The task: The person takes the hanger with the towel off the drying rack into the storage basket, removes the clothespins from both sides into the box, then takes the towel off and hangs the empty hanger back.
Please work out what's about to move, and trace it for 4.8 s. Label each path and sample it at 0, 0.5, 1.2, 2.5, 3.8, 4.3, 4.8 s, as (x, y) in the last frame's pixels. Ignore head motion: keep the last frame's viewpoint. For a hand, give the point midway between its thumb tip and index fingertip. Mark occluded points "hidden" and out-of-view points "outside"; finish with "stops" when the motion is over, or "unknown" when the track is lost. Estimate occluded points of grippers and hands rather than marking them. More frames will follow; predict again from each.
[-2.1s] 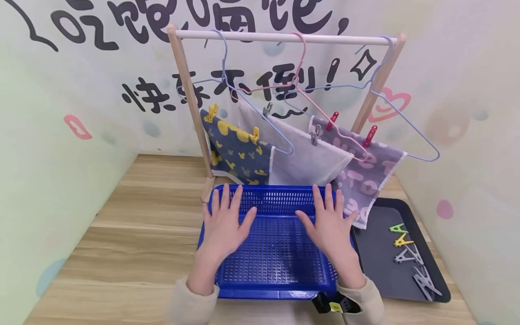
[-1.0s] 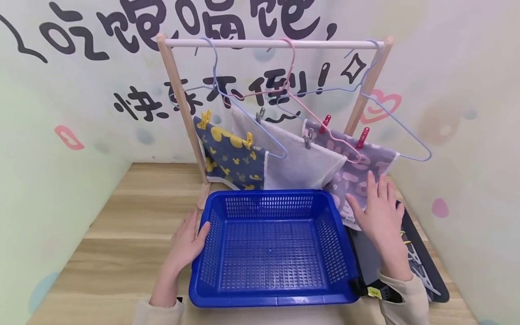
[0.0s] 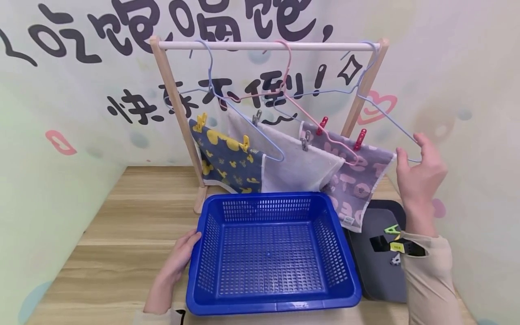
right hand: (406, 140) (406, 129) (404, 128) unknown

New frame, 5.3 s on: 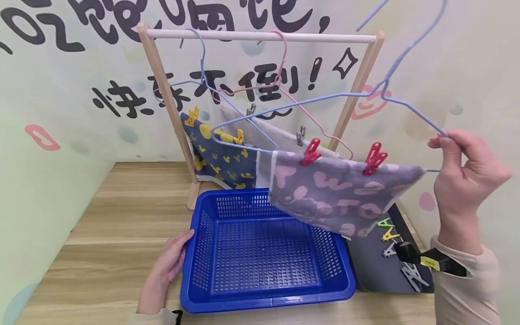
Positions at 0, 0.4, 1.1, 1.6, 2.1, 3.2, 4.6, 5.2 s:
blue wire hanger: (378, 97) (328, 106) (271, 154) (262, 177) (264, 181) (258, 192) stops
purple towel with pink letters: (337, 194) (304, 204) (272, 224) (270, 240) (272, 247) (272, 255) stops
red clothespin: (374, 159) (337, 167) (293, 193) (288, 212) (289, 217) (288, 235) stops
red clothespin: (311, 152) (275, 167) (241, 194) (240, 213) (243, 219) (242, 240) stops
left hand: (198, 232) (198, 232) (198, 231) (192, 224) (178, 211) (185, 228) stops
right hand: (442, 132) (394, 135) (337, 174) (324, 193) (321, 198) (311, 209) (286, 234) (287, 227)

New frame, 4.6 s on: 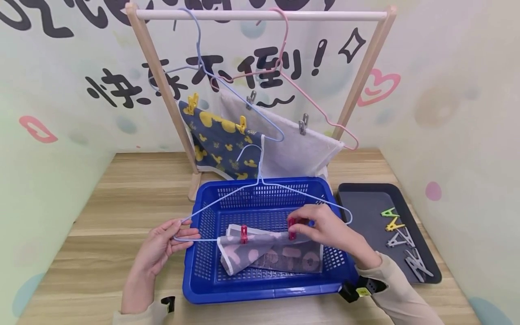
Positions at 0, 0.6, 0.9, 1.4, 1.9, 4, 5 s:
red clothespin: (292, 229) (293, 227) (293, 228) (333, 200) (370, 220) (366, 239) (366, 239)
right hand: (288, 228) (290, 220) (289, 220) (336, 193) (366, 214) (260, 216) (244, 234)

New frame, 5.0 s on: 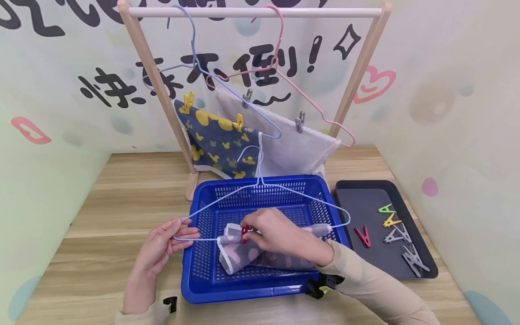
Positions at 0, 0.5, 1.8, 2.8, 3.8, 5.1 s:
purple towel with pink letters: (264, 254) (264, 251) (272, 247) stops
red clothespin: (245, 234) (245, 233) (317, 186) (364, 205) (359, 214) hidden
right hand: (242, 232) (244, 225) (323, 183) (360, 199) (354, 208) (323, 205)

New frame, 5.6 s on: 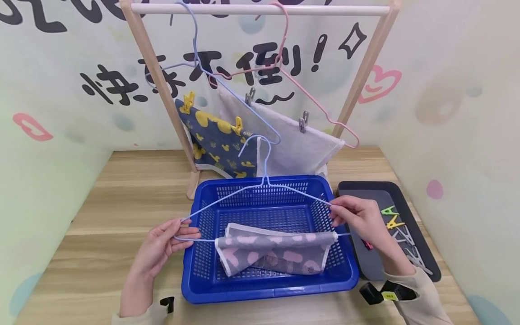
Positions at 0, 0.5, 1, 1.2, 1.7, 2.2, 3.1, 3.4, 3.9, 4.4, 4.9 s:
blue wire hanger: (266, 186) (268, 175) (267, 174) (264, 179) (254, 187) (248, 193) (287, 182) (298, 178) (344, 173) (435, 141) (452, 89)
purple towel with pink letters: (275, 251) (274, 241) (273, 237) (273, 244) (266, 253) (264, 256) (247, 239) (231, 238) (227, 233) (243, 235) (279, 236)
left hand: (186, 221) (179, 214) (224, 212) (229, 219) (228, 234) (230, 243) (203, 214) (185, 195) (214, 193) (246, 193) (259, 206)
right hand: (330, 208) (338, 199) (339, 197) (335, 200) (319, 207) (312, 212) (344, 211) (356, 212) (413, 212) (491, 204) (494, 163)

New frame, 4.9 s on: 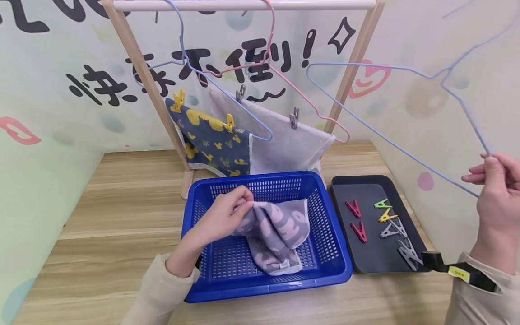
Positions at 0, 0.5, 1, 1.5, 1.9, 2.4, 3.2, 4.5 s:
blue wire hanger: (439, 81) (379, 53) (350, 59) (344, 65) stops
purple towel with pink letters: (272, 233) (265, 235) (264, 236) (263, 236) (258, 238) stops
pink wire hanger: (267, 64) (267, 64) (267, 64) (267, 64) (267, 64) (267, 64) (267, 64) (299, 40)
white towel: (281, 143) (281, 143) (281, 143) (281, 143) (281, 143) (281, 143) (281, 143) (296, 134)
gray clothespin: (294, 117) (294, 117) (294, 117) (294, 117) (294, 117) (294, 117) (294, 117) (325, 106)
gray clothespin: (241, 95) (241, 95) (241, 95) (241, 95) (241, 95) (241, 95) (241, 95) (258, 82)
left hand: (251, 203) (240, 213) (236, 215) (234, 216) (220, 217) (189, 208) (189, 214) (191, 217)
right hand: (481, 154) (431, 112) (401, 104) (394, 111) (391, 109) (389, 101) (324, 119) (368, 102)

